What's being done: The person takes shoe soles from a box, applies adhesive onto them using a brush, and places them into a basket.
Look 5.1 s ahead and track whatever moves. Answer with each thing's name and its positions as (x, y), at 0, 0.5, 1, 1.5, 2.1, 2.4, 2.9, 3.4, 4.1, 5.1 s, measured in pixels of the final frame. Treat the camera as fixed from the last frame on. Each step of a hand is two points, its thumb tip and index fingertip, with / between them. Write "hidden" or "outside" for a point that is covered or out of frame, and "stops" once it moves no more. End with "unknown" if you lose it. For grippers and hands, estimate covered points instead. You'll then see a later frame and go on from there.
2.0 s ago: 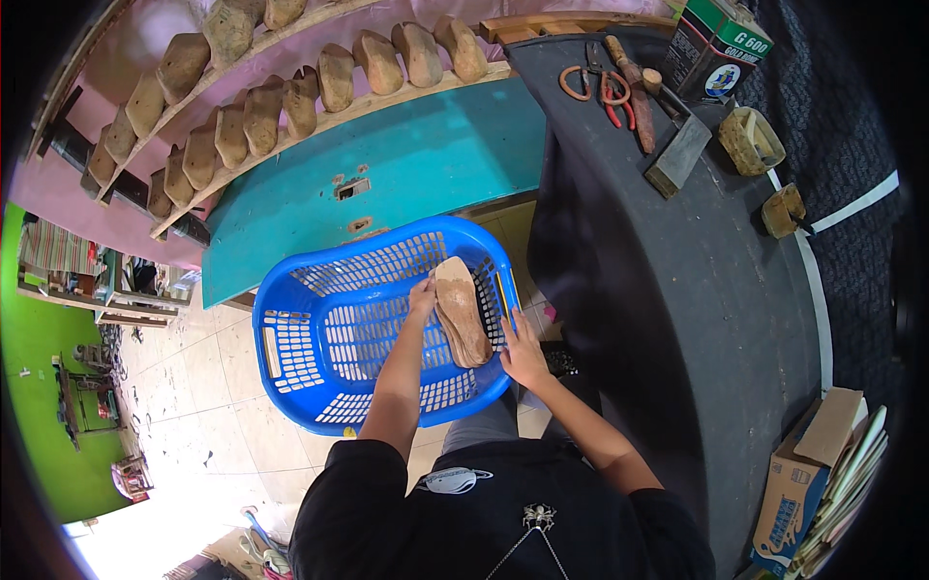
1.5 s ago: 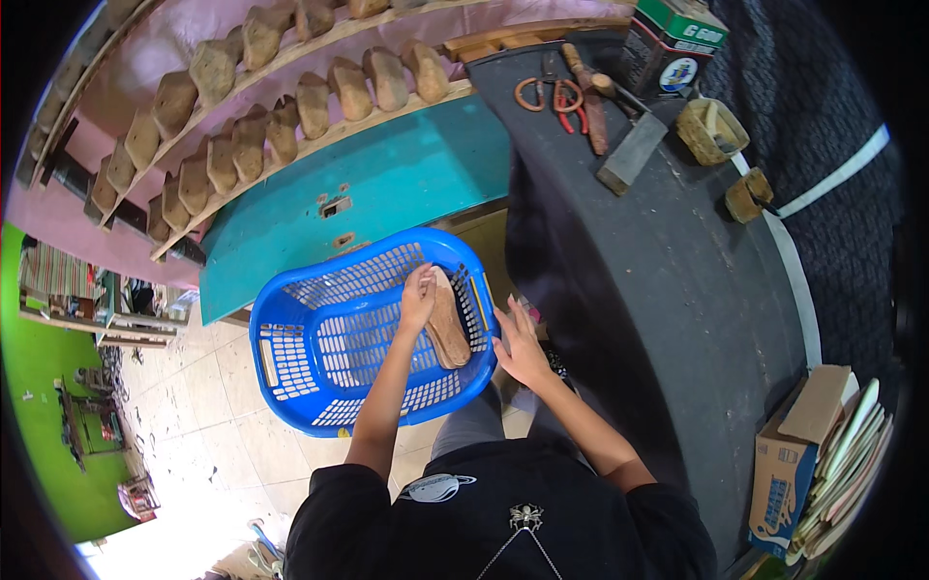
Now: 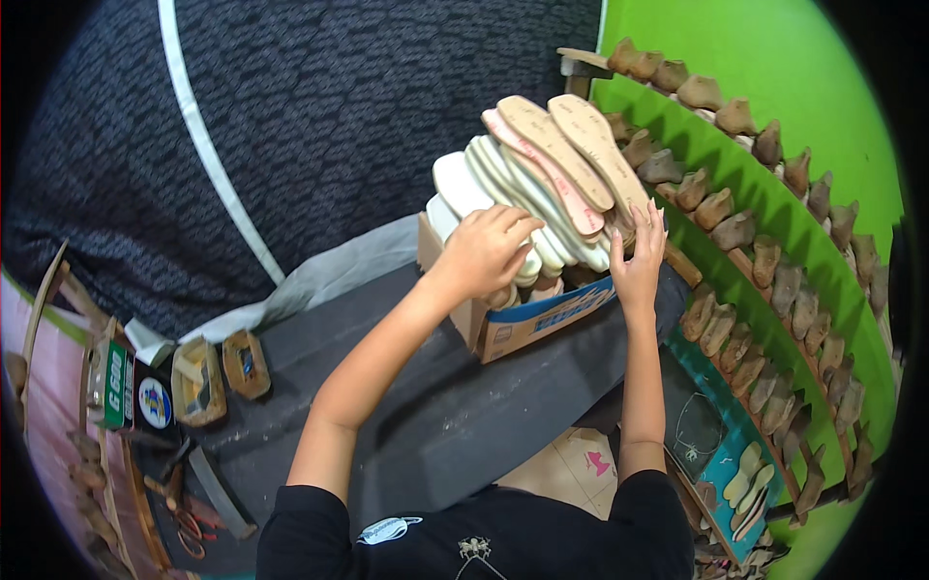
beige shoe sole with printed marks: (599, 155) (599, 149) (598, 155) (405, 247) (302, 432) (308, 439) (318, 439) (316, 438) (317, 438) (310, 448)
blue-handled glue brush: (247, 362) (247, 362) (247, 362) (247, 362) (247, 362) (247, 362) (247, 362) (246, 350) (248, 350) (287, 468)
left hand: (524, 247)/(539, 225) (585, 223)/(592, 205) (576, 221)/(584, 188) (311, 276)/(342, 244) (233, 462)/(253, 442) (255, 458)/(266, 451) (262, 458)/(271, 454) (262, 457)/(270, 452) (262, 458)/(270, 451) (269, 459)/(275, 463)
right hand: (620, 234)/(635, 205) (627, 212)/(637, 185) (624, 214)/(637, 192) (479, 327)/(492, 297) (380, 427)/(359, 410) (379, 430)/(353, 414) (277, 378)/(261, 360) (249, 356)/(244, 346) (250, 352)/(247, 345) (301, 473)/(293, 459)

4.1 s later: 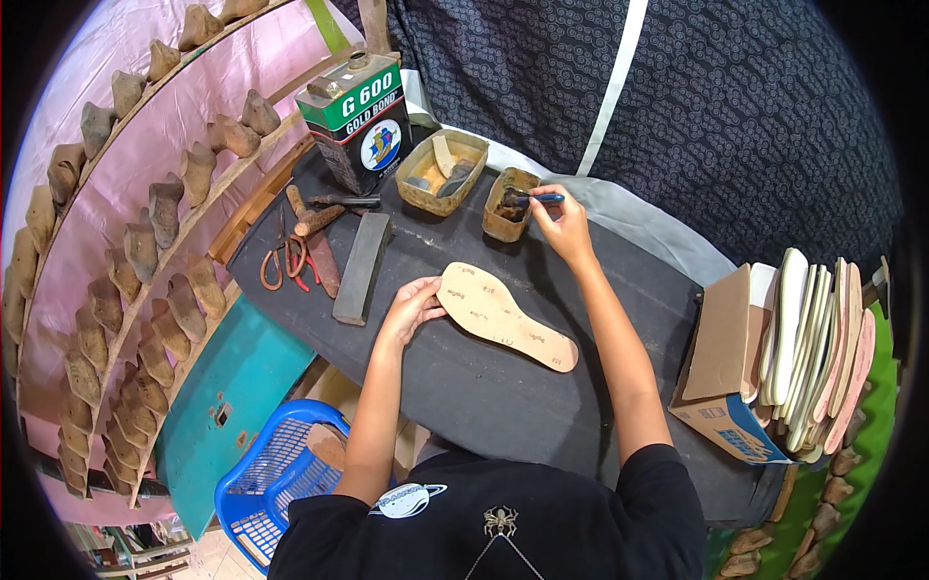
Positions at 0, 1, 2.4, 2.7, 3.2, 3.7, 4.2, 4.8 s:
blue-handled glue brush: (536, 199) (483, 325) (468, 332) (503, 346) (512, 351) (502, 338) (483, 321) (493, 320)
right hand: (534, 202)/(537, 194) (486, 339)/(497, 325) (468, 349)/(482, 335) (499, 348)/(509, 343) (510, 346)/(517, 346) (499, 337)/(508, 333) (489, 329)/(498, 322) (498, 322)/(508, 320)

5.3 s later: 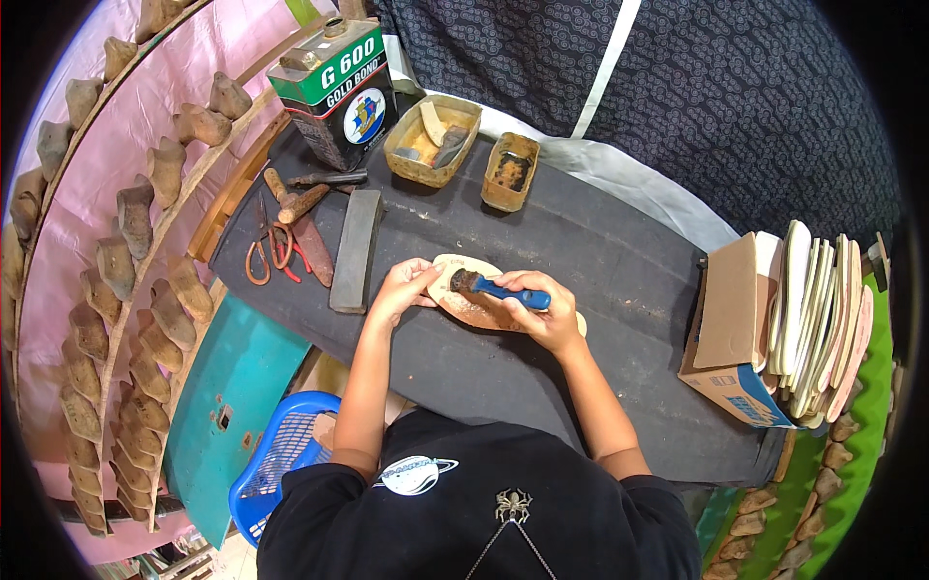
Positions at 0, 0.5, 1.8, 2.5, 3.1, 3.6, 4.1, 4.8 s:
blue-handled glue brush: (499, 290) (533, 299) (522, 276) (535, 266) (537, 268) (550, 175) (535, 168) (541, 250)
right hand: (504, 300)/(515, 290) (537, 290)/(546, 289) (534, 271)/(537, 268) (552, 258)/(552, 260) (555, 257)/(555, 261) (567, 179)/(570, 174) (540, 163)/(547, 162) (566, 238)/(564, 239)

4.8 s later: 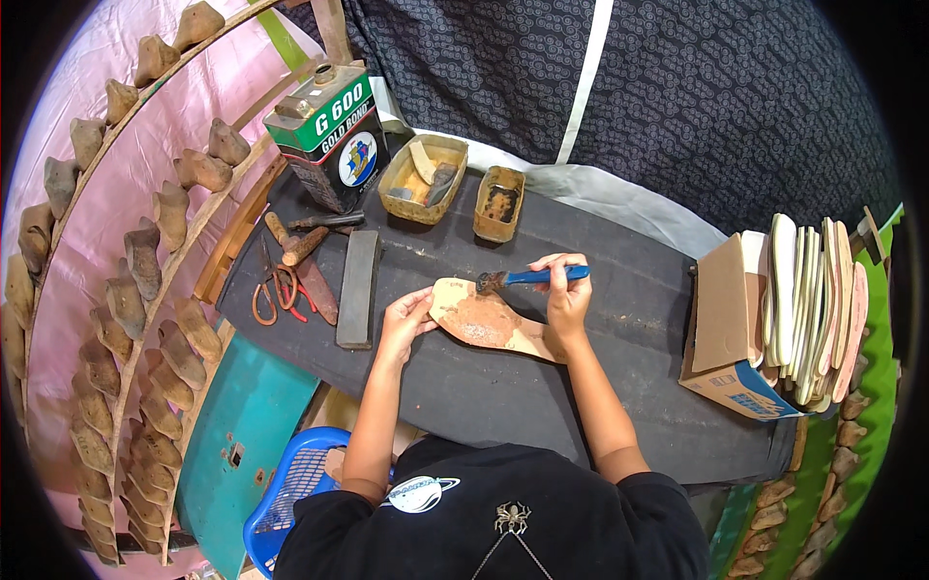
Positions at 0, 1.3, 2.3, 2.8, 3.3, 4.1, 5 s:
beige shoe sole with printed marks: (496, 322) (496, 330) (499, 326) (499, 327) (498, 327) (482, 312) (479, 311)
blue-handled glue brush: (533, 277) (528, 279) (572, 301) (577, 297) (584, 297) (520, 205) (546, 268)
left hand: (430, 297)/(436, 291) (430, 303)/(434, 298) (431, 298)/(435, 293) (429, 298)/(433, 293) (427, 298)/(432, 293) (411, 291)/(412, 280) (412, 291)/(407, 279)
right hand: (556, 263)/(554, 264) (545, 266)/(545, 269) (575, 269)/(578, 280) (594, 266)/(590, 274) (600, 266)/(595, 275) (521, 205)/(529, 196) (568, 273)/(577, 264)

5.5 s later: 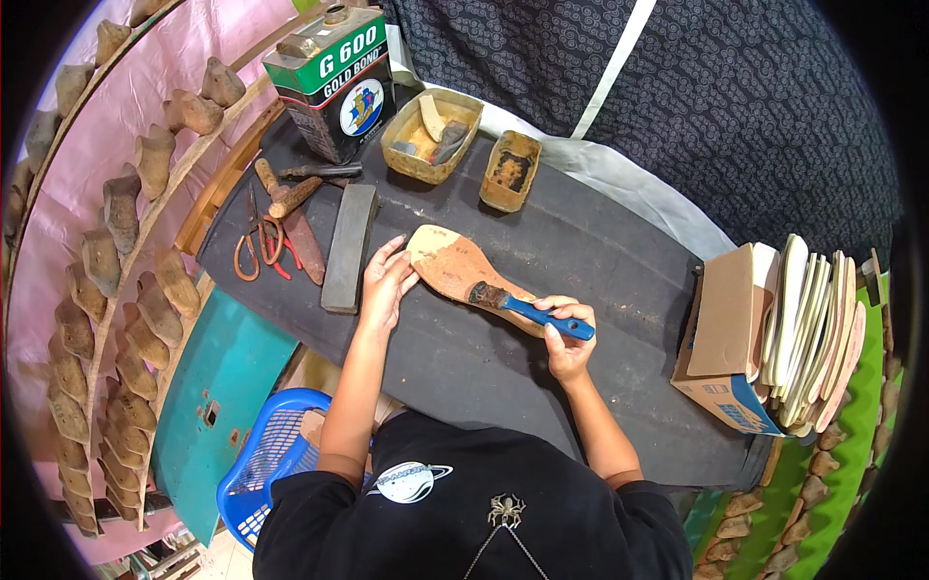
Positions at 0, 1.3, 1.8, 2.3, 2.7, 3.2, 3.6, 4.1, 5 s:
blue-handled glue brush: (531, 310) (535, 314) (537, 311) (561, 307) (580, 320) (588, 315) (574, 302) (583, 300) (601, 327)
right hand: (546, 326)/(561, 313) (549, 328)/(560, 317) (551, 325)/(562, 314) (577, 318)/(590, 308) (596, 321)/(602, 313) (605, 312)/(611, 307) (595, 304)/(600, 297) (605, 297)/(611, 294) (615, 316)/(623, 319)

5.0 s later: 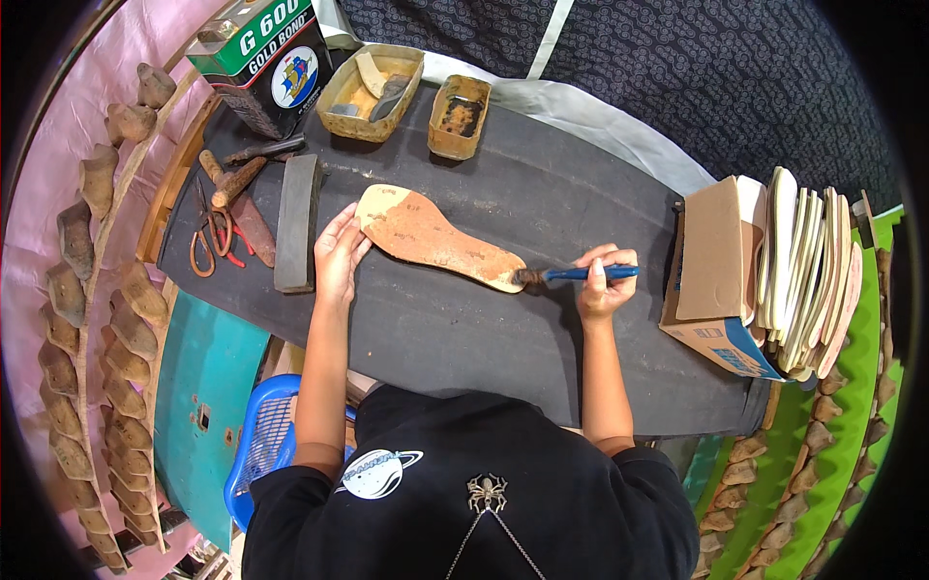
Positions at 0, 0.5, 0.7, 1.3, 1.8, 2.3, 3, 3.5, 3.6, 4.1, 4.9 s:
blue-handled glue brush: (575, 274) (575, 268) (574, 267) (583, 274) (545, 282) (538, 291) (548, 290) (548, 287) (566, 288) (564, 289) (555, 273)
right hand: (589, 260)/(599, 262) (595, 253)/(604, 259) (594, 250)/(601, 255) (606, 258)/(609, 254) (559, 282)/(568, 274) (549, 297)/(558, 285) (561, 295)/(564, 282) (562, 289)/(560, 277) (580, 286)/(580, 274) (580, 290)/(576, 279) (581, 268)/(581, 258)

